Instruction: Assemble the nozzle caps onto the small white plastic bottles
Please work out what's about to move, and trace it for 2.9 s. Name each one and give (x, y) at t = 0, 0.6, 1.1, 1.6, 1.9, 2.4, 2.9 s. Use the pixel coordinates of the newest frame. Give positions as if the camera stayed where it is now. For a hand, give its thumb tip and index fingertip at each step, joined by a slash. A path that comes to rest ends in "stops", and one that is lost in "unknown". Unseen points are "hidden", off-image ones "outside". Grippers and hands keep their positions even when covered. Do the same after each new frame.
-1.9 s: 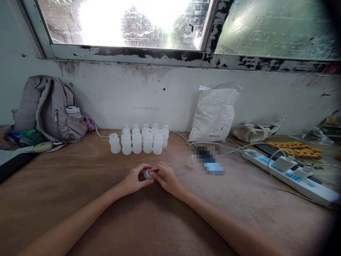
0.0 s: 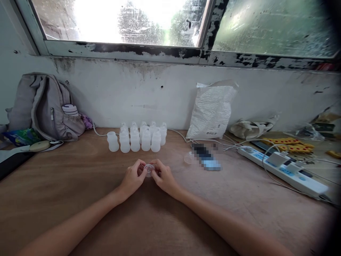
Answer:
clear silicone nozzle: (149, 169) (149, 168) (150, 166) (148, 170) (148, 170) (157, 153) (151, 159)
white plastic screw collar: (149, 171) (149, 169) (150, 167) (148, 170) (148, 171) (156, 154) (151, 160)
small white plastic bottle: (112, 142) (112, 142) (112, 142) (112, 142) (112, 142) (136, 152) (150, 171)
left hand: (147, 168)/(147, 168) (148, 169)/(148, 166) (146, 171)/(149, 167) (122, 144)/(123, 142) (112, 136)/(109, 136) (138, 145)/(134, 146) (158, 176)/(154, 159)
right hand: (153, 170)/(149, 166) (154, 169)/(151, 166) (151, 170)/(151, 166) (150, 173)/(152, 166) (147, 176)/(149, 165) (159, 155)/(163, 149) (152, 162)/(151, 153)

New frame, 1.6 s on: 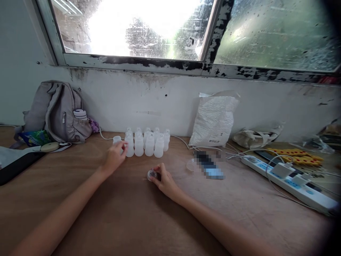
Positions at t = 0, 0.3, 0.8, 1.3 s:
clear silicone nozzle: (151, 174) (151, 175) (160, 158) (155, 163)
white plastic screw collar: (151, 175) (151, 175) (160, 159) (155, 165)
small white plastic bottle: (117, 144) (118, 145) (141, 156) (153, 175)
left hand: (127, 148)/(128, 146) (117, 140)/(115, 140) (144, 150)/(139, 150) (161, 180)/(157, 164)
right hand: (152, 178)/(155, 171) (150, 181)/(152, 170) (162, 160)/(166, 154) (156, 167)/(155, 157)

